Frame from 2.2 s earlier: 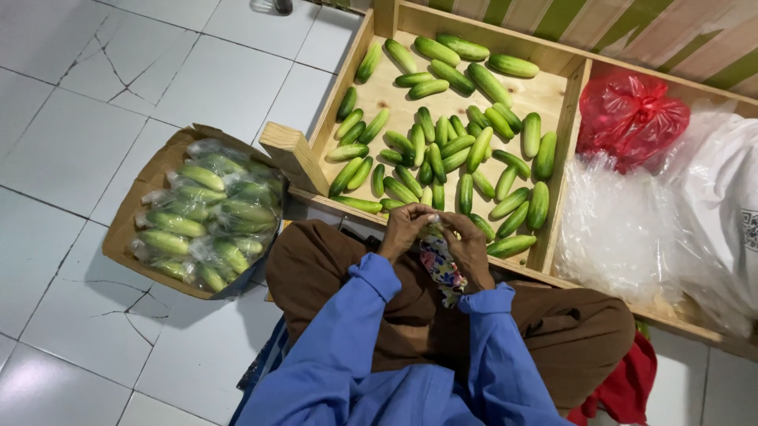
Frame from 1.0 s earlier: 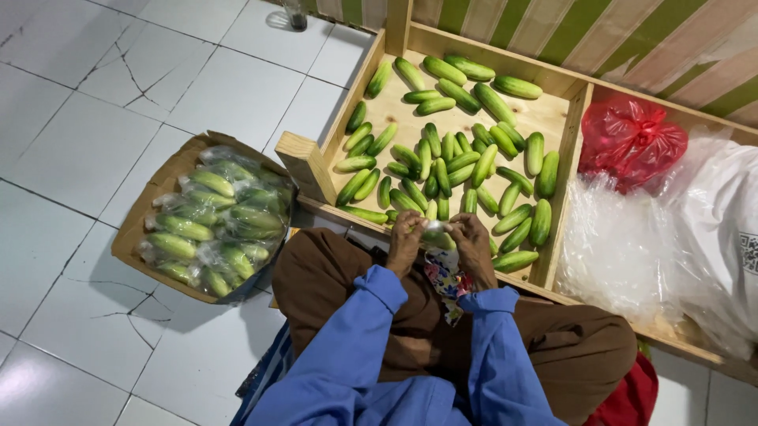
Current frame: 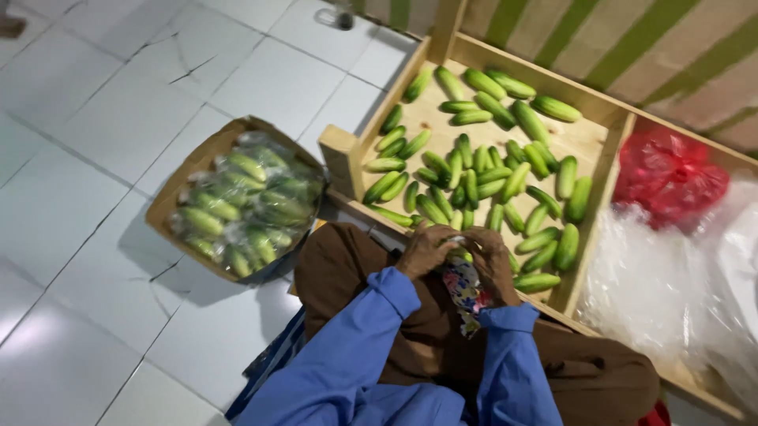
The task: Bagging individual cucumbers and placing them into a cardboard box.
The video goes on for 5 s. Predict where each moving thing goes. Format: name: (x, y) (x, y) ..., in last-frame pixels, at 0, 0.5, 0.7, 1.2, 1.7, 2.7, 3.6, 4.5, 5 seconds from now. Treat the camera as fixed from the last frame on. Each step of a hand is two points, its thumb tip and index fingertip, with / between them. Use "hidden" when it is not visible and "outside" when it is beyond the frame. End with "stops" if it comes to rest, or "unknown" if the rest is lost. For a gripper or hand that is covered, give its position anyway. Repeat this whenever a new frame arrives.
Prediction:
bagged green cucumber: (458, 251) (452, 230) (423, 225) (301, 246) (250, 248) (239, 261) stops
left hand: (458, 243)/(461, 234) (439, 233)/(440, 220) (397, 217)/(406, 216) (258, 239)/(263, 234) (210, 239)/(213, 238) (208, 246)/(212, 246) (206, 239)/(204, 237) (280, 227)/(284, 220) (416, 212)/(425, 207)
right hand: (460, 240)/(460, 233) (452, 238)/(472, 208) (435, 238)/(449, 210) (300, 259)/(306, 228) (256, 256)/(254, 240) (238, 267)/(243, 263) (237, 271)/(245, 258) (299, 248)/(293, 234) (427, 227)/(428, 212)

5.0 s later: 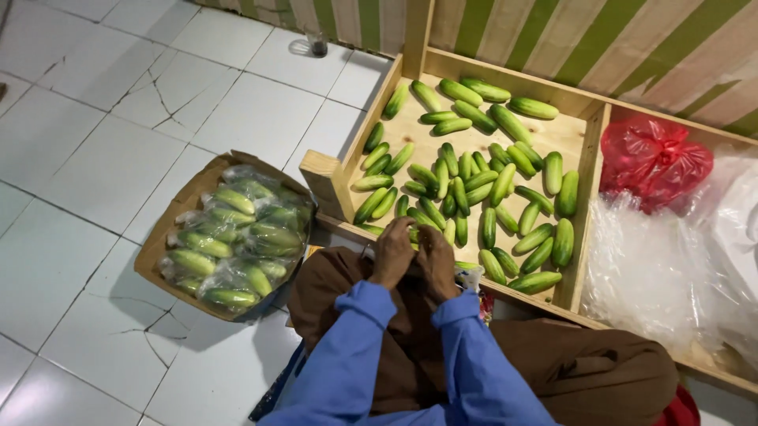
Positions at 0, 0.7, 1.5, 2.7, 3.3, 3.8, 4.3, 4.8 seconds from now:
floral cloth: (476, 293) (476, 293) (476, 293) (465, 304) (512, 271) (513, 271) (485, 277) (539, 270)
green cucumber: hidden hidden (437, 204) (435, 243) (477, 291) (491, 297) (485, 303) (496, 307)
left hand: (406, 228)/(415, 221) (423, 234)/(424, 209) (436, 237)/(444, 216) (428, 241)/(430, 234) (472, 277)/(477, 262) (487, 278)/(491, 270) (477, 279)/(485, 272) (496, 287)/(495, 272)
right hand: (420, 240)/(418, 226) (436, 226)/(431, 216) (444, 227)/(444, 217) (467, 309)/(467, 295) (515, 269)/(525, 253) (499, 316)/(507, 292) (495, 357)/(501, 341) (529, 281)/(544, 269)

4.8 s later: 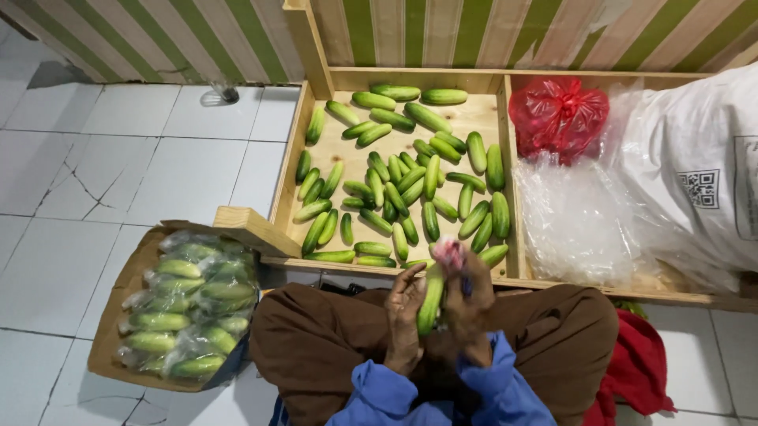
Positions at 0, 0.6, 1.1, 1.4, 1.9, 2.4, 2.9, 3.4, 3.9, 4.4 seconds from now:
floral cloth: (450, 257) (395, 336) (432, 288) (432, 299) (431, 303) stops
green cucumber: (431, 299) (428, 280) (395, 266) (403, 267) (483, 244) (544, 237) (556, 228) (539, 221) (477, 215) (421, 231)
clear plastic bag: hidden hidden hidden hidden hidden (580, 217) (599, 198) (576, 162) (505, 184) (438, 205)
left hand: (424, 282)/(424, 266) (422, 272)/(423, 264) (379, 255)/(396, 257) (391, 255)/(404, 253) (480, 228)/(484, 232) (547, 220)/(547, 225) (560, 209)/(559, 218) (539, 199)/(550, 210) (471, 195)/(489, 198) (415, 211)/(421, 210)
right hand: (449, 268)/(459, 253) (436, 296)/(439, 317) (432, 305)/(431, 284) (443, 319)/(433, 297) (571, 227)/(585, 214) (584, 231)/(583, 223) (610, 206)/(613, 204) (593, 212)/(611, 211) (538, 235)/(552, 228) (481, 248)/(487, 236)

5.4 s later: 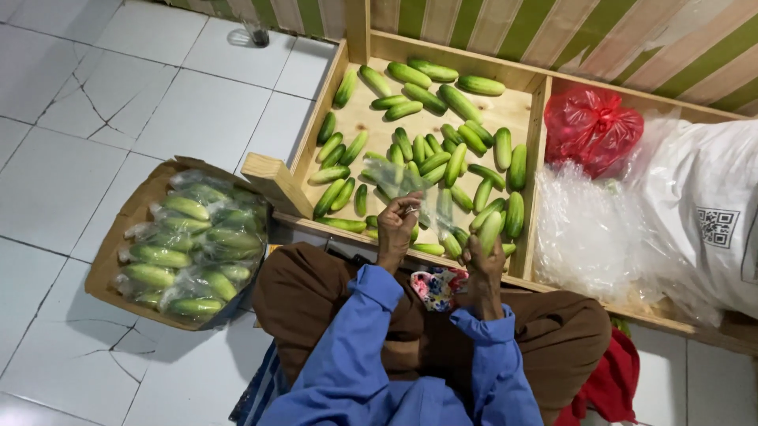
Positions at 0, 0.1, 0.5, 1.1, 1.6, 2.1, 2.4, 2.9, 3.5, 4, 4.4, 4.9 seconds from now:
green cucumber: (488, 234) (483, 232) (466, 239) (451, 242) (448, 268) (429, 253) (422, 244) (429, 245) (430, 234) (425, 236) (426, 236) (430, 241)
clear plastic bag: (405, 189) (410, 193) (408, 217) (403, 221) (401, 220) (406, 220) (413, 231) (429, 244) (435, 231) stops
left hand: (419, 213)/(419, 202) (420, 221)/(425, 208) (428, 249)/(414, 220) (409, 253)/(405, 255) (394, 251)/(397, 253) (420, 260)/(419, 258) (413, 248)/(415, 252) (427, 255)/(414, 233) (423, 218)/(427, 218) (415, 219)/(423, 220) (419, 220)/(429, 222) (422, 228)/(414, 229)
right hand: (469, 234)/(475, 228) (459, 233)/(471, 229) (439, 241)/(454, 246) (422, 240)/(438, 245) (454, 344)/(457, 325) (429, 270)/(437, 255) (429, 256)/(442, 253) (453, 244)/(454, 244) (452, 232)/(457, 228) (458, 231)/(467, 222) (439, 235)/(444, 220) (455, 230)/(477, 204)

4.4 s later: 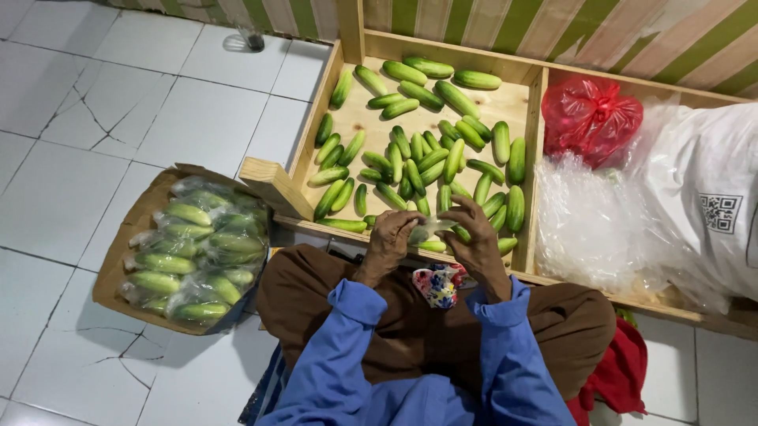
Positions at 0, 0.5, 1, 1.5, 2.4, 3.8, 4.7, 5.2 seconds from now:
green cucumber: (423, 233) (427, 238) (427, 239) (427, 239) (431, 246) (427, 271) (415, 226) (422, 238)
clear plastic bag: (430, 228) (429, 233) (430, 235) (427, 232) (434, 241) (433, 260) (418, 224) (423, 245)
left hand: (415, 218)/(425, 220) (419, 226)/(411, 227) (430, 228)/(422, 219) (437, 222)/(435, 221) (441, 231)/(436, 222) (440, 248)/(444, 251) (409, 233)/(417, 239) (425, 258)/(432, 263)
right hand: (436, 232)/(440, 217) (452, 227)/(473, 200) (445, 228)/(448, 222) (436, 232)/(456, 194) (438, 236)/(441, 228) (451, 254)/(448, 227) (434, 220)/(436, 217) (432, 285)/(432, 282)

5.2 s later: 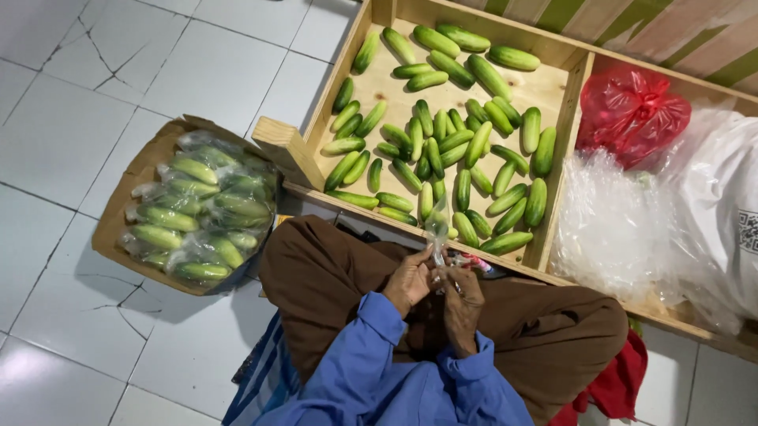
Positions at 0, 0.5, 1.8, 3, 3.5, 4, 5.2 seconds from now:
green cucumber: (437, 222) (439, 227) (432, 225) (422, 225) (423, 228) (414, 222) (236, 205)
clear plastic bag: (437, 231) (438, 222) (432, 221) (422, 222) (423, 224) (412, 216) (229, 205)
left hand: (436, 243)/(443, 250) (431, 231)/(433, 237) (430, 211)/(429, 202) (417, 216)/(420, 221) (411, 217)/(415, 210) (400, 217)/(405, 206) (200, 212)/(203, 210)
right hand: (442, 273)/(443, 270) (438, 251)/(435, 246) (434, 222)/(435, 219) (422, 228)/(422, 212) (423, 227)/(426, 222) (416, 214)/(416, 210) (252, 243)/(240, 213)

